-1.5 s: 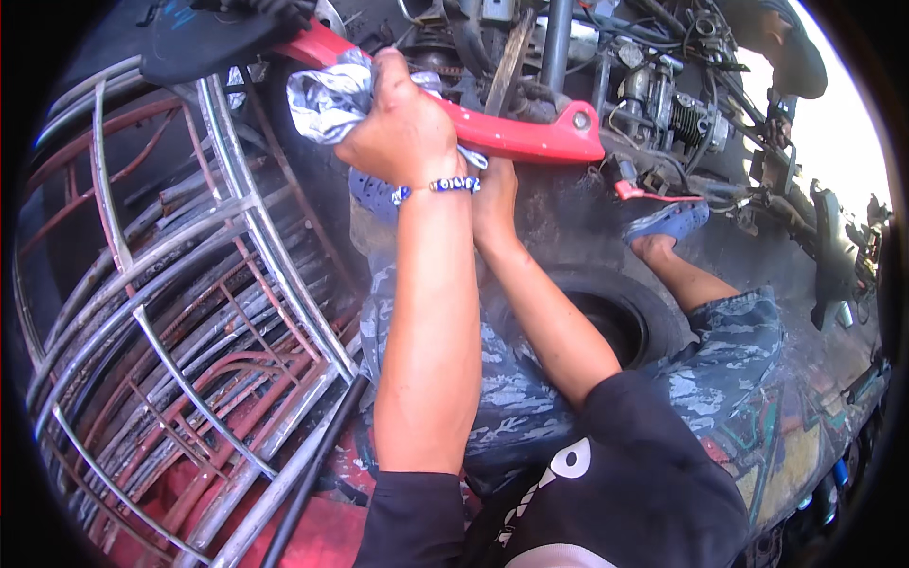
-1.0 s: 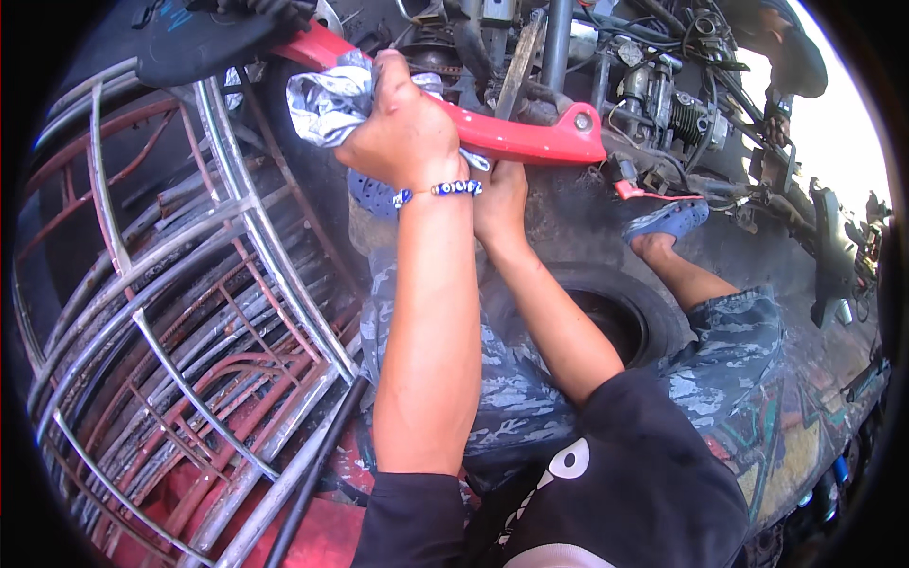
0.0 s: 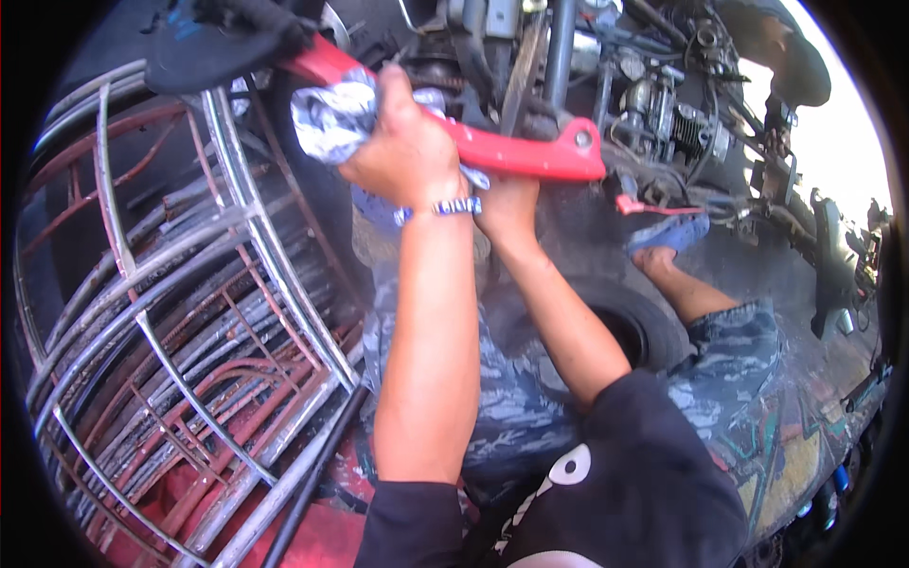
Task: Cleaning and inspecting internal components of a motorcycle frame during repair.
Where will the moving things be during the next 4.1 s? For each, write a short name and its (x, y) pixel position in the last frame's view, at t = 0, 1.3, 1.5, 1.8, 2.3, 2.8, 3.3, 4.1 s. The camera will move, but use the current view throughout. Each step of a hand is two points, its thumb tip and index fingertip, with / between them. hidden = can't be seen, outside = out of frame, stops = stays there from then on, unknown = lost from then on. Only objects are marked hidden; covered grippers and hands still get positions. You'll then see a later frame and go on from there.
left hand: (385, 63)/(386, 77) (381, 68)/(404, 98) (374, 70)/(391, 92) (375, 66)/(395, 88) (379, 67)/(394, 84) (381, 68)/(403, 95) (383, 65)/(407, 97) (381, 68)/(386, 70)
right hand: (480, 152)/(475, 146) (484, 161)/(481, 152) (477, 158)/(474, 150) (473, 160)/(473, 152) (476, 161)/(482, 148) (474, 161)/(480, 148) (463, 151)/(463, 143) (452, 157)/(450, 141)

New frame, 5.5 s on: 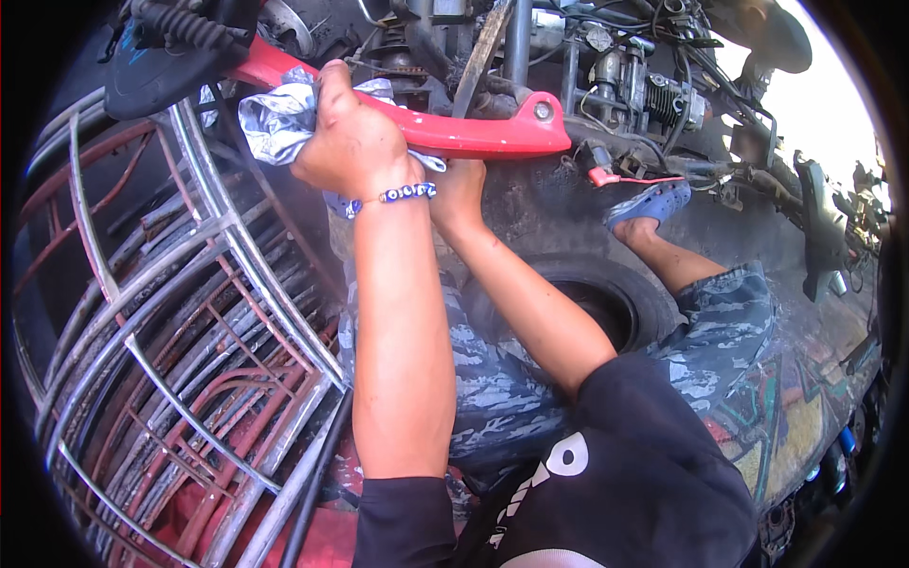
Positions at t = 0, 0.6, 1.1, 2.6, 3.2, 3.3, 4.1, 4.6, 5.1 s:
crumpled white-grey rag: (284, 119) (282, 126) (281, 121) (285, 129) (292, 123) (295, 124) (311, 121) stops
long rusty knife: (473, 77) (472, 77) (480, 66) (468, 80) (474, 89) (472, 101) (454, 78) (416, 66) (417, 69)
right hand: (430, 143)/(426, 141) (447, 135)/(436, 137) (465, 108)/(443, 122) (458, 121)/(437, 139) (464, 144)/(444, 167) (460, 171)/(447, 198) (445, 136)/(464, 129) (429, 112)/(459, 114) (433, 120)/(463, 112)

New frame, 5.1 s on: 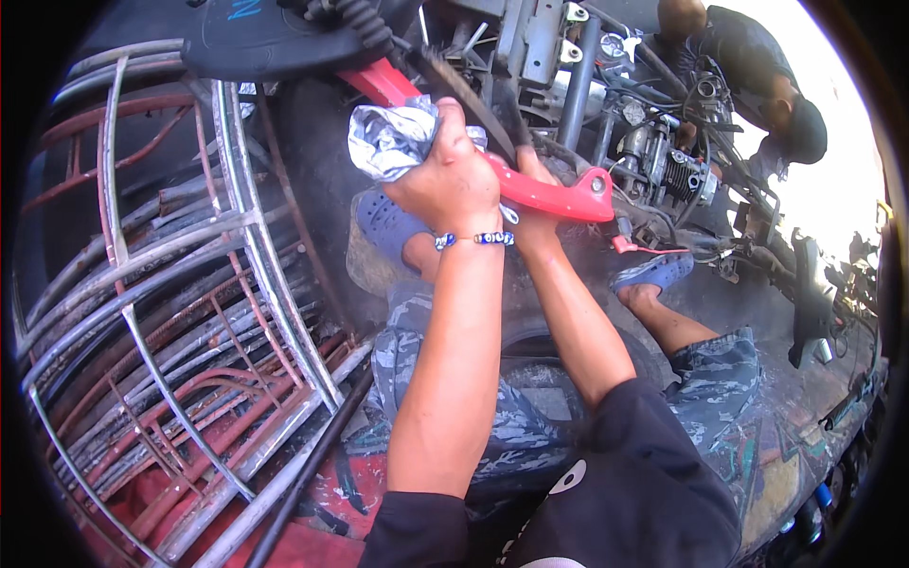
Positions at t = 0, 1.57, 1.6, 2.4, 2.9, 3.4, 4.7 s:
crumpled white-grey rag: (395, 139) (376, 144) (377, 141) (380, 138) (378, 134) (376, 137) (371, 142)
long rusty knife: (486, 116) (476, 134) (479, 135) (495, 139) (513, 127) (472, 122) (561, 311)
left hand: (446, 102)/(442, 111) (427, 104)/(421, 106) (429, 105)/(423, 107) (437, 102)/(428, 103) (436, 101)/(422, 100) (436, 97)/(436, 105) (370, 99)/(400, 97)
right hand: (491, 167)/(517, 165) (492, 181)/(512, 183) (495, 179)/(517, 182) (510, 178)/(537, 188) (517, 168)/(543, 176) (484, 166)/(513, 178) (583, 329)/(601, 326)

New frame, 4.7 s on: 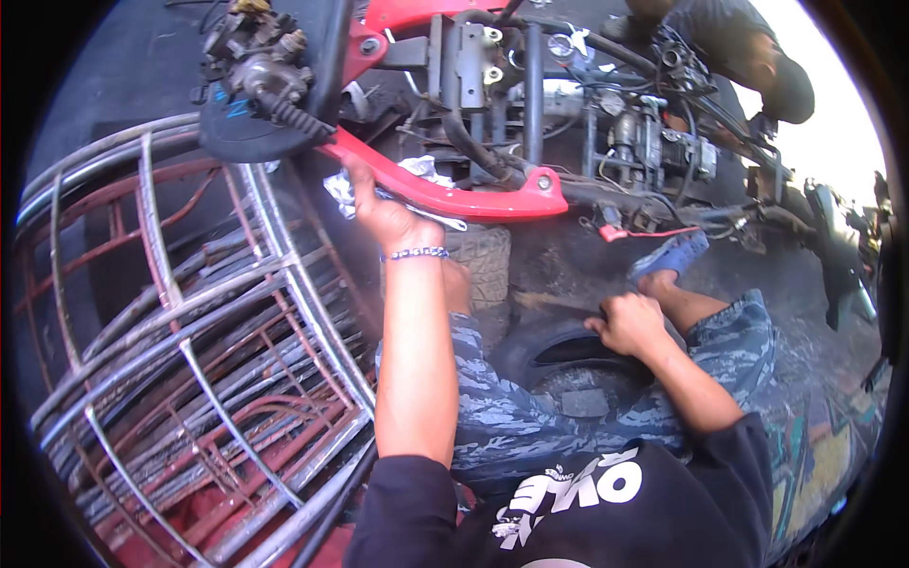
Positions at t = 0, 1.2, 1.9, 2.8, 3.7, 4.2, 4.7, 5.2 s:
crumpled white-grey rag: (355, 189) (432, 161) (436, 156) (434, 159) (616, 279) (622, 251) (309, 166) (317, 163)
long rusty knife: (565, 307) (579, 274) (581, 271) (598, 258) (718, 166) (693, 166) (676, 177) (640, 208)
left hand: (344, 158)/(373, 147) (437, 130)/(435, 134) (458, 133)/(445, 148) (456, 145)/(432, 160) (631, 240)/(635, 242) (553, 187)/(642, 185) (327, 136)/(307, 138) (343, 128)/(318, 137)
right hand: (588, 321)/(608, 316) (597, 291)/(609, 294) (596, 291)/(609, 291) (615, 277)/(629, 281) (725, 204)/(725, 220) (703, 202)/(705, 220) (684, 208)/(690, 219) (640, 236)/(649, 239)

